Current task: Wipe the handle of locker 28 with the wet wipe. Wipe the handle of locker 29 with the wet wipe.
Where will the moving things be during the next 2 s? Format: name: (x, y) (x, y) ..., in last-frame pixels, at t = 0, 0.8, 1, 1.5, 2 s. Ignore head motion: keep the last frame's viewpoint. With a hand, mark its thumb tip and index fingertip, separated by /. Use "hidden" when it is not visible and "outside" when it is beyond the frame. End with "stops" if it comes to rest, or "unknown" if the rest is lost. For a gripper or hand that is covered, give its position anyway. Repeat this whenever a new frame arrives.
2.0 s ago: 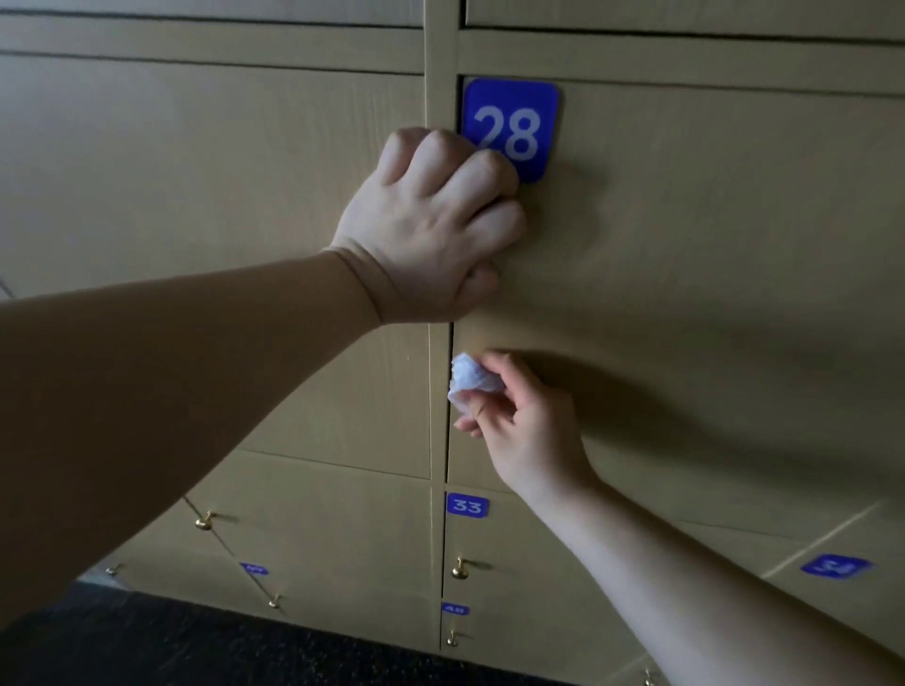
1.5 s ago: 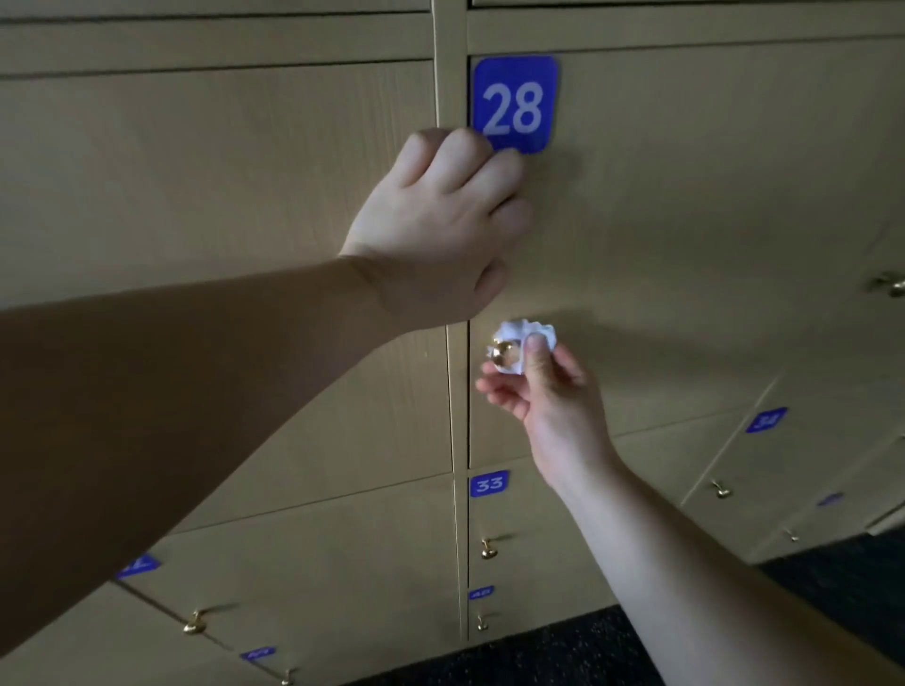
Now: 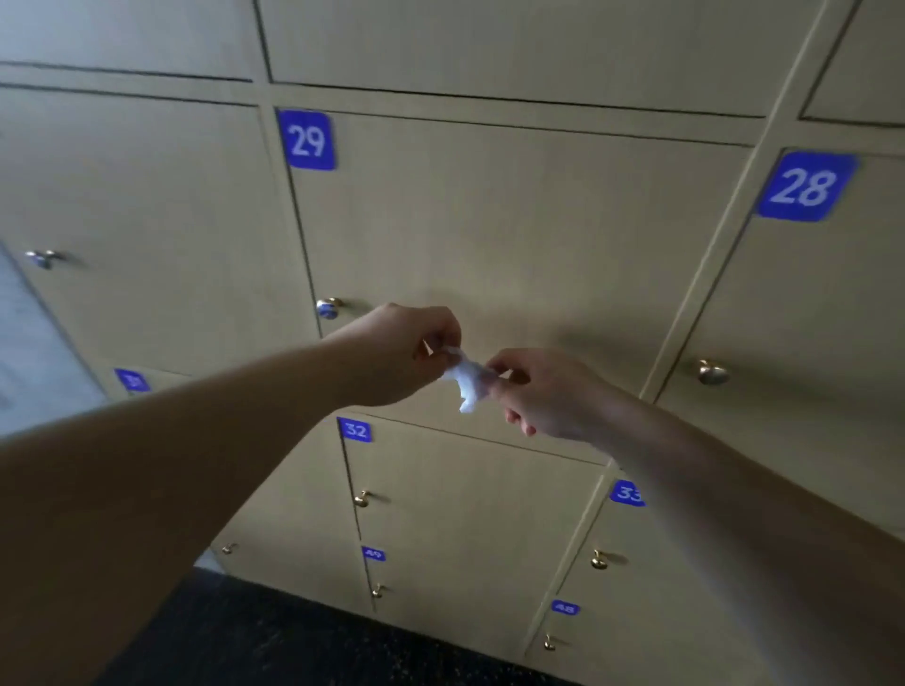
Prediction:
white wet wipe: (471, 380) (304, 360) (305, 343) (313, 331) (330, 325)
left hand: (454, 352)/(456, 350) (295, 344)/(291, 342) (290, 325)/(300, 323) (305, 341)/(310, 328) (335, 346)/(311, 334)
right hand: (482, 380)/(480, 392) (299, 338)/(315, 316) (300, 327)/(298, 312) (323, 155)/(300, 136) (327, 162)/(287, 119)

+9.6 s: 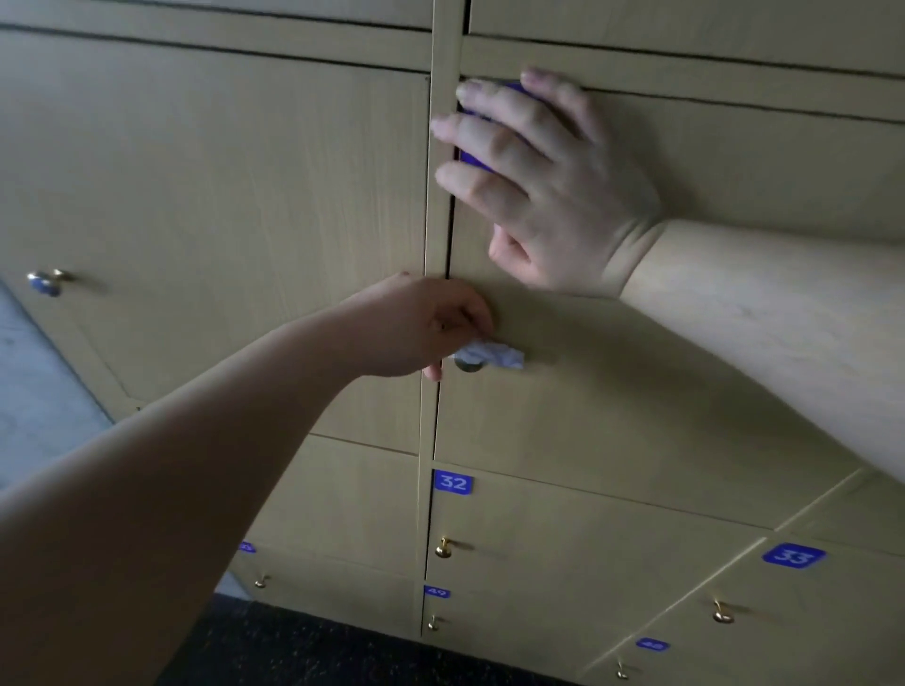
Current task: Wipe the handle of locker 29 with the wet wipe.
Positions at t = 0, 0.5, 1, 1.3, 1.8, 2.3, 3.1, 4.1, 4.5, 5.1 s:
white wet wipe: (491, 354) (488, 378) (469, 356) (477, 360) (472, 356) (462, 360) (476, 369) (460, 358) (463, 361) (476, 361)
left hand: (469, 327)/(489, 335) (475, 347)/(463, 329) (473, 156)/(495, 180) (481, 170)/(486, 152) (482, 174)/(479, 142) (480, 172)/(483, 137) stops
right hand: (500, 208)/(456, 150) (464, 354)/(464, 323) (479, 362)/(466, 337) (491, 365)/(479, 352) (475, 356)/(468, 356) (465, 363)/(450, 343) (498, 373)/(459, 337) (473, 346)/(448, 337) (458, 368)/(451, 343) (482, 365)/(467, 341)

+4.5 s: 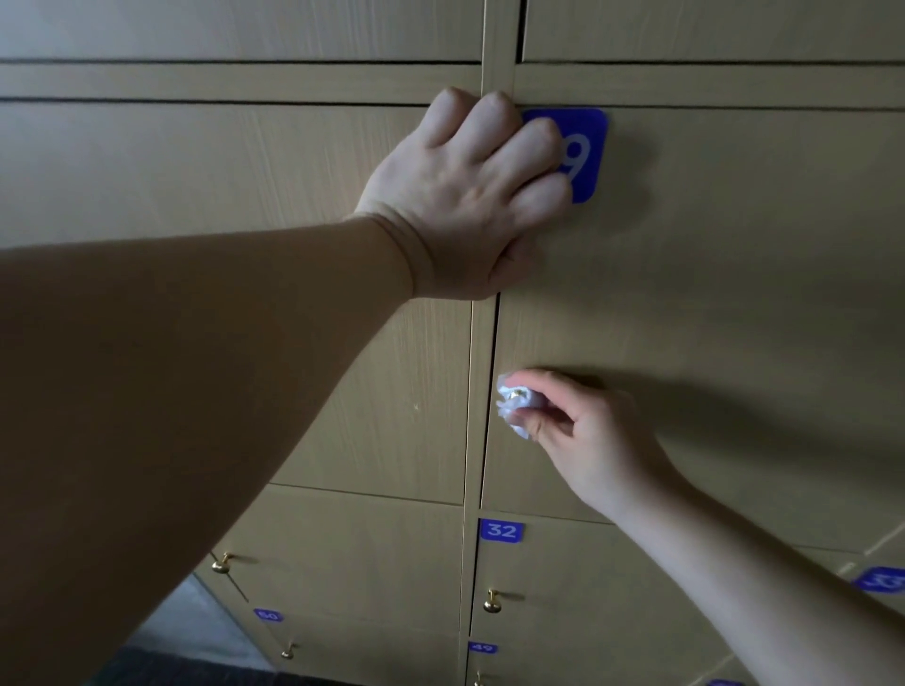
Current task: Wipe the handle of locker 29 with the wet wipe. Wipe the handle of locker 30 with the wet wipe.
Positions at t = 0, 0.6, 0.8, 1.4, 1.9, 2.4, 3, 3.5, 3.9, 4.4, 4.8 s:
white wet wipe: (518, 403) (532, 402) (522, 401) (532, 401) (518, 401) (518, 401) (524, 398) (529, 410) (424, 461) (213, 452) (95, 437)
left hand: (526, 202)/(531, 161) (528, 201)/(531, 165) (527, 203)/(531, 163) (527, 202)/(531, 163) (525, 198)/(528, 162) (530, 197)/(529, 162) (523, 199)/(524, 162) (520, 204)/(518, 167) (411, 400)/(455, 388) (227, 422)/(246, 400) (40, 375)/(61, 374)
right hand: (512, 412)/(503, 384) (539, 406)/(521, 382) (518, 420)/(508, 382) (538, 404)/(518, 382) (516, 387)/(502, 388) (512, 420)/(504, 382) (523, 385)/(502, 390) (531, 403)/(518, 375) (431, 441)/(432, 436) (188, 407)/(201, 430) (107, 387)/(112, 414)

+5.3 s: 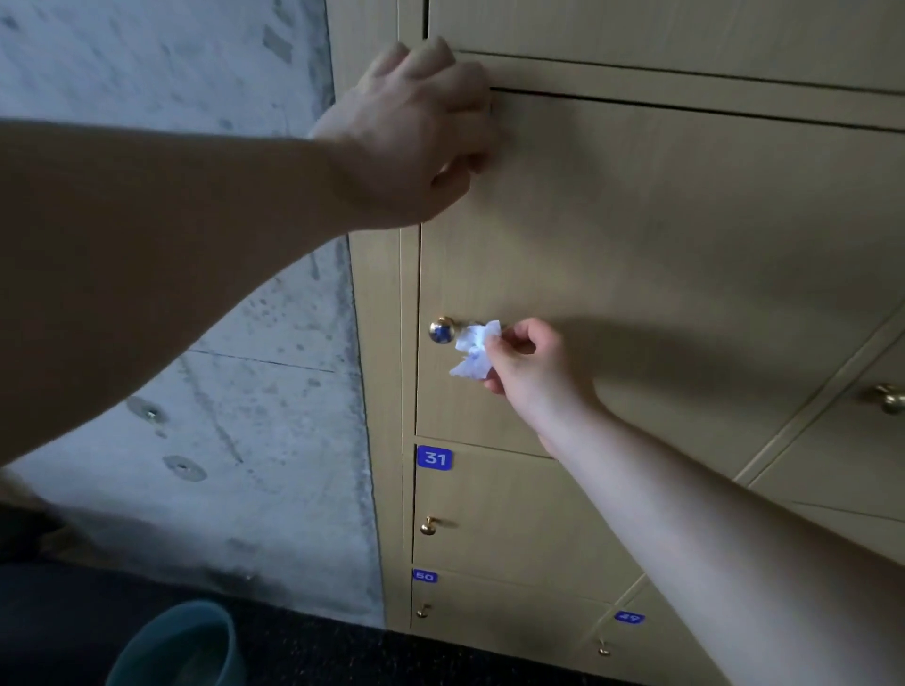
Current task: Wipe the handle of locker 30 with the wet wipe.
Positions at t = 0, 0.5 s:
white wet wipe: (475, 349) (448, 343)
left hand: (466, 152)/(474, 147) (470, 153)/(467, 125)
right hand: (489, 330)/(494, 345) (461, 323)/(459, 339)

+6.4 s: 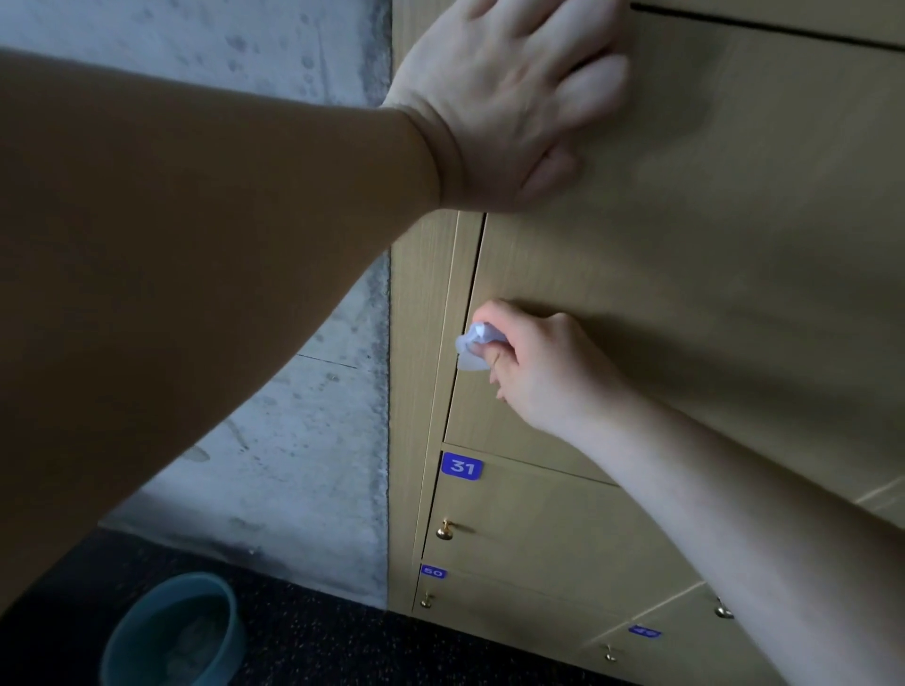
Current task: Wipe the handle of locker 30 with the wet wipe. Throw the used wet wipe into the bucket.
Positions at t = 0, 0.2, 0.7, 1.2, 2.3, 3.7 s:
white wet wipe: hidden hidden hidden hidden (189, 560) (157, 669)

